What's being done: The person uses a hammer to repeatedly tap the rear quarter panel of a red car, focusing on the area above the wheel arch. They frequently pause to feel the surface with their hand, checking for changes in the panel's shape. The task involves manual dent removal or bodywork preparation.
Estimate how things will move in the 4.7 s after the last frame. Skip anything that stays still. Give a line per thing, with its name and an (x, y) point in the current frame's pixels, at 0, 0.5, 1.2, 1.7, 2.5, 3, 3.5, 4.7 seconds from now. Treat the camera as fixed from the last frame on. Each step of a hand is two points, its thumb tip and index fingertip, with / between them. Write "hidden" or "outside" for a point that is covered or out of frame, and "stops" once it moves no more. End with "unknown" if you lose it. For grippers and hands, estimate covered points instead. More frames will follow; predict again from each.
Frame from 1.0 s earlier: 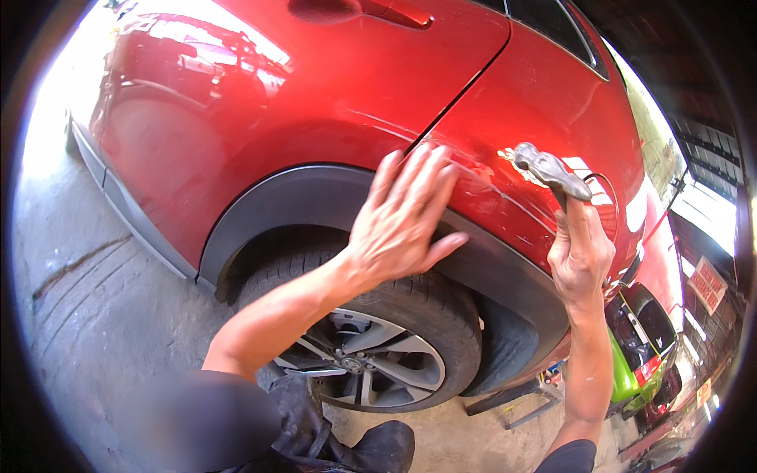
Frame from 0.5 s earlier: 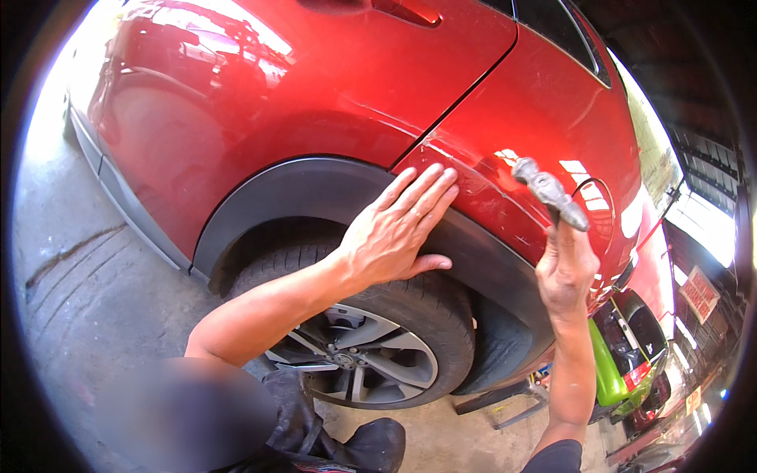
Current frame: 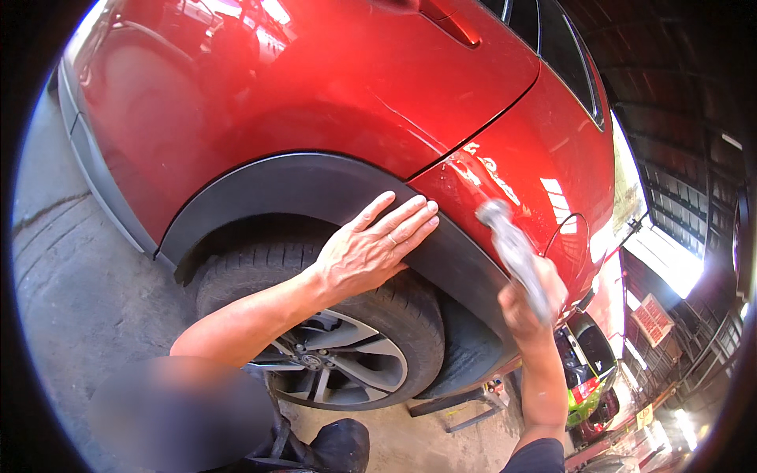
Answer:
metal hammer: (518, 260) (507, 207) (519, 199) (508, 207) (540, 199) (524, 222) (542, 256) (361, 451)
left hand: (403, 265)/(433, 220) (393, 247)/(436, 219) (390, 245)/(434, 217) (391, 247)/(434, 220) (385, 248)/(424, 216) (385, 241)/(435, 205) (388, 263)/(419, 203) (425, 238)/(435, 163)
right hand: (514, 270)/(517, 242) (522, 245)/(521, 208) (522, 242)/(523, 203) (516, 245)/(521, 208) (521, 234)/(529, 201) (527, 255)/(532, 221) (525, 264)/(542, 233) (355, 448)/(351, 441)

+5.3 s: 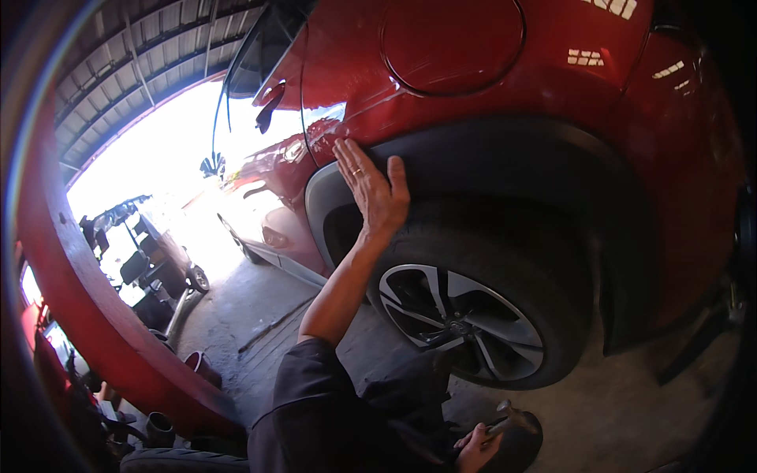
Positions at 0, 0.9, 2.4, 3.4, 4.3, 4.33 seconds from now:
metal hammer: (500, 425) (519, 366) (470, 124) (516, 150) (482, 142) (491, 143)
left hand: (400, 159)/(347, 141) (447, 205)/(397, 158) (454, 393)/(458, 372) stops
right hand: (479, 424)/(499, 416) (501, 389)/(507, 379) (485, 177)/(463, 130) (500, 199)/(501, 151) (490, 199)/(485, 157) (490, 193)/(481, 150)

